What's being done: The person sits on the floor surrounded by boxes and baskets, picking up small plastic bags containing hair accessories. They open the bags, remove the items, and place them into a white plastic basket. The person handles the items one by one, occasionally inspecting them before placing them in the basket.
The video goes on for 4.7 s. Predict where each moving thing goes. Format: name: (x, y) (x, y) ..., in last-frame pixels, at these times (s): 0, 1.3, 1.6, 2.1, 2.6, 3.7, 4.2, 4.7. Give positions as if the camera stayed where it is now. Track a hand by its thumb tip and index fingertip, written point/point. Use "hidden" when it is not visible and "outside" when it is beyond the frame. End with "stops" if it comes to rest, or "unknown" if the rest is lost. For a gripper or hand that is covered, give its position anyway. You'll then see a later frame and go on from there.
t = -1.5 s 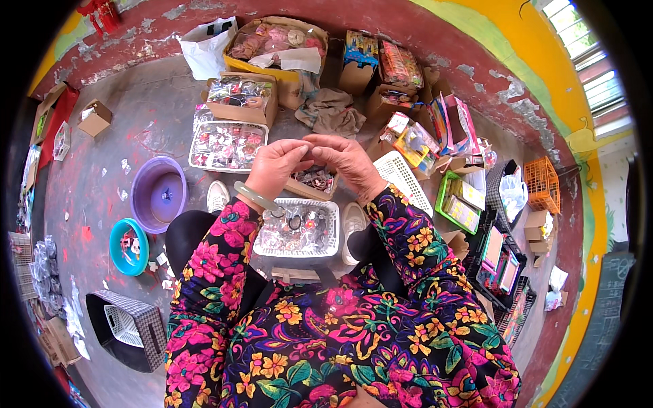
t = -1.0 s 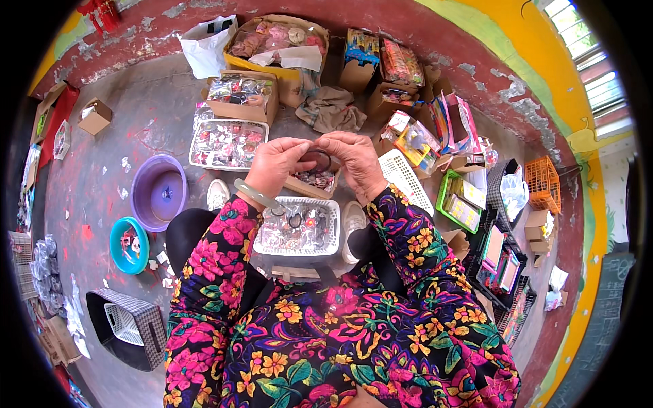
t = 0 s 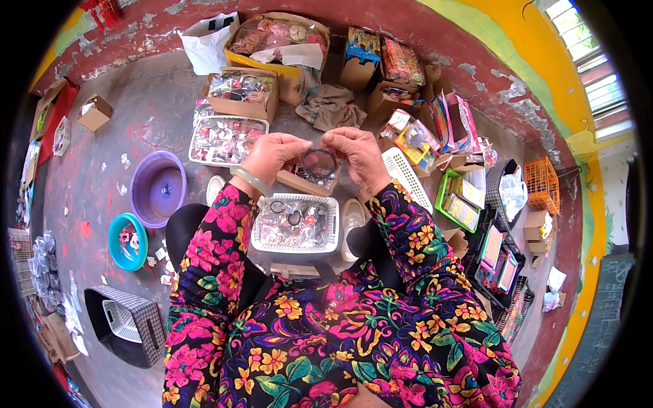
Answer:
dark hair tie with pearls in a clear bag: (318, 163) (296, 140) (302, 143) (301, 143) (312, 148) (304, 149) (316, 179) (292, 216)
left hand: (307, 143)/(312, 148) (282, 126)/(293, 129) (290, 129)/(301, 131) (290, 129)/(302, 131) (298, 134)/(311, 138) (293, 133)/(304, 137) (235, 116)/(251, 115) (240, 126)/(258, 127)
right hand: (331, 136)/(326, 138) (327, 142)/(324, 146) (328, 132)/(323, 133) (340, 123)/(334, 127) (340, 124)/(335, 129) (329, 139)/(326, 141) (327, 172)/(327, 176) (295, 214)/(295, 214)

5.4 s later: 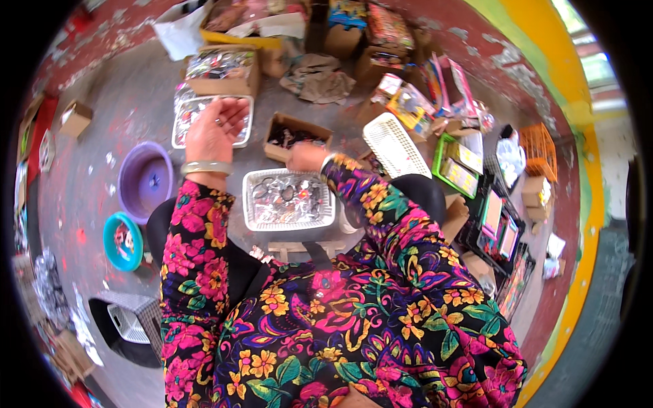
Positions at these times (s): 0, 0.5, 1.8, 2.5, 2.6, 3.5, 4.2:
stack of clear zip bags with red strips: hidden hidden hidden (256, 128) (260, 132) (277, 148) (281, 133)
left hand: (215, 99)/(232, 102) (215, 95)/(221, 111) (235, 109)/(248, 109) (256, 115)/(268, 113) (263, 119)/(270, 114) (287, 137)/(291, 135) (282, 138)/(284, 136)
right hand: (292, 160)/(296, 161) (418, 143)/(416, 144) (397, 153)/(396, 152) (267, 137)/(276, 147) (282, 120)/(291, 132) (284, 131)/(281, 114) (287, 145)/(283, 130)

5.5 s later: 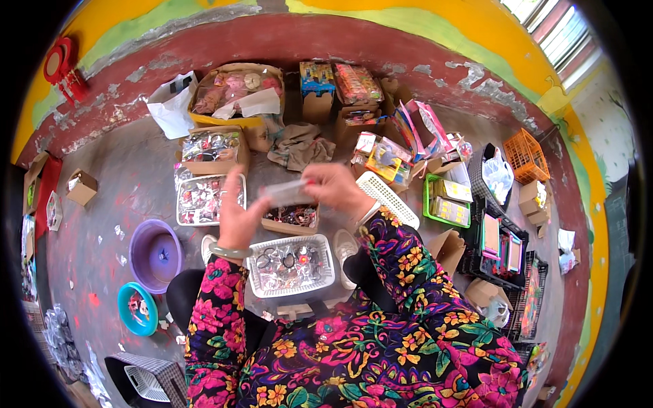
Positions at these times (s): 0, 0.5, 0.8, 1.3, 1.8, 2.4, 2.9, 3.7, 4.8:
stack of clear zip bags with red strips: (287, 192) (289, 227) (286, 227) (278, 218) (276, 216) (279, 216) (277, 216) (261, 207) (260, 204)
left hand: (270, 197)/(249, 172) (291, 214)/(297, 212) (286, 212)/(291, 210) (280, 206)/(283, 201) (278, 205)/(281, 201) (282, 206)/(284, 203) (285, 209)/(285, 203) (263, 197)/(264, 192) (261, 196)/(263, 192)
right hand: (305, 189)/(306, 187) (285, 203)/(289, 200) (285, 196)/(286, 197) (286, 195)/(287, 199) (286, 202)/(293, 200) (284, 202)/(288, 200) (288, 202)/(287, 201) (279, 210)/(286, 210) (283, 206)/(282, 207)

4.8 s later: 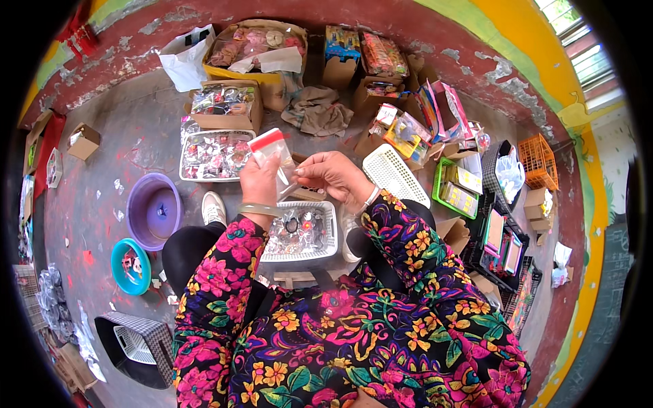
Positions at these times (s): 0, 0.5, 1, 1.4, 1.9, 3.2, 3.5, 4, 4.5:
stack of clear zip bags with red strips: (276, 160) (273, 158) (265, 152) (308, 142) (402, 185) (392, 182) (392, 182) hidden hidden
single clear zip bag with red strip: hidden hidden (296, 178) (306, 168) (299, 170) (282, 144) (294, 151) (314, 159) (310, 182)
left hand: (277, 153)/(279, 149) (258, 144)/(274, 145) (253, 135)/(266, 133) (291, 150)/(299, 135) (300, 162)/(305, 165) (268, 148)/(277, 147) (277, 151)/(282, 148) (299, 165)/(288, 140) (310, 176)/(310, 180)
right hand: (299, 166)/(298, 167) (297, 174)/(291, 166) (311, 166)/(310, 155) (330, 153)/(324, 153) (412, 187)/(413, 187) (306, 167)/(303, 168) (310, 157)/(315, 162) (315, 149)/(315, 156) (314, 170)/(311, 169)

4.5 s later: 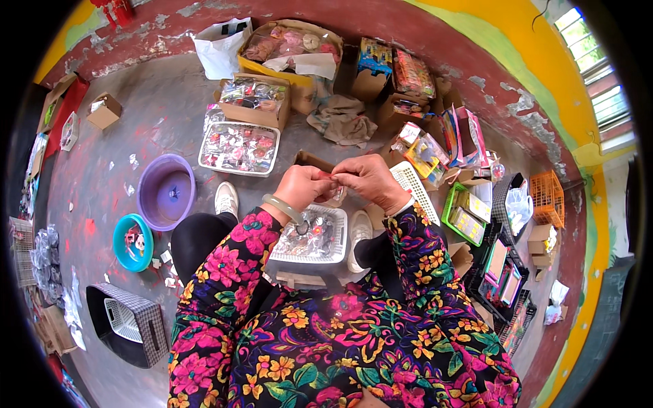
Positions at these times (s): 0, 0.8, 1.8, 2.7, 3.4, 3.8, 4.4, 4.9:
single clear zip bag with red strip: (333, 188) (323, 164) (332, 192) (335, 190) (333, 194) (335, 193) (322, 169) (299, 163)
left hand: (333, 183)/(332, 186) (312, 172)/(313, 173) (324, 191)/(326, 183) (323, 182)/(332, 179) (326, 189)/(335, 184) (336, 188)/(336, 186) (317, 170)/(319, 167) (284, 161)/(288, 157)
right hand: (339, 177)/(336, 175) (357, 141)/(352, 147) (342, 181)/(334, 181) (342, 177)/(339, 174) (333, 188)/(338, 179) (333, 189)/(337, 175) (321, 169)/(320, 154) (304, 149)/(304, 147)

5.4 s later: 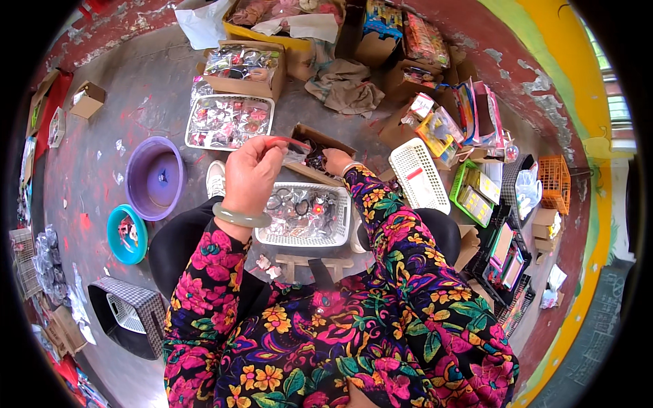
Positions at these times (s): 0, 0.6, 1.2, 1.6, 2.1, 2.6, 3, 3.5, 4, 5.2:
single clear zip bag with red strip: (292, 151) (291, 147) (284, 133) (288, 135) (296, 163) (318, 180) (309, 173) (314, 184) (315, 180) (296, 166)
tan hair ties with beads and charms: hidden (317, 153) (335, 134) (329, 141) (349, 110) (327, 127) (338, 127) (323, 137) (310, 138) (325, 130)
left hand: (276, 149)/(285, 146) (275, 146)/(284, 142) (270, 129)/(276, 128) (273, 130)/(279, 128) (305, 139)/(308, 133) (323, 155)/(325, 142) (314, 147)/(316, 144) (319, 160)/(328, 150) (303, 141)/(315, 120) (300, 132)/(311, 126)
right hand: (324, 162)/(324, 157) (323, 150)/(323, 148) (337, 132)/(334, 133) (334, 136)/(331, 137) (364, 93)/(359, 97) (336, 117)/(332, 116) (359, 112)/(359, 102) (338, 120)/(333, 116) (303, 156)/(312, 126) (349, 115)/(341, 110)

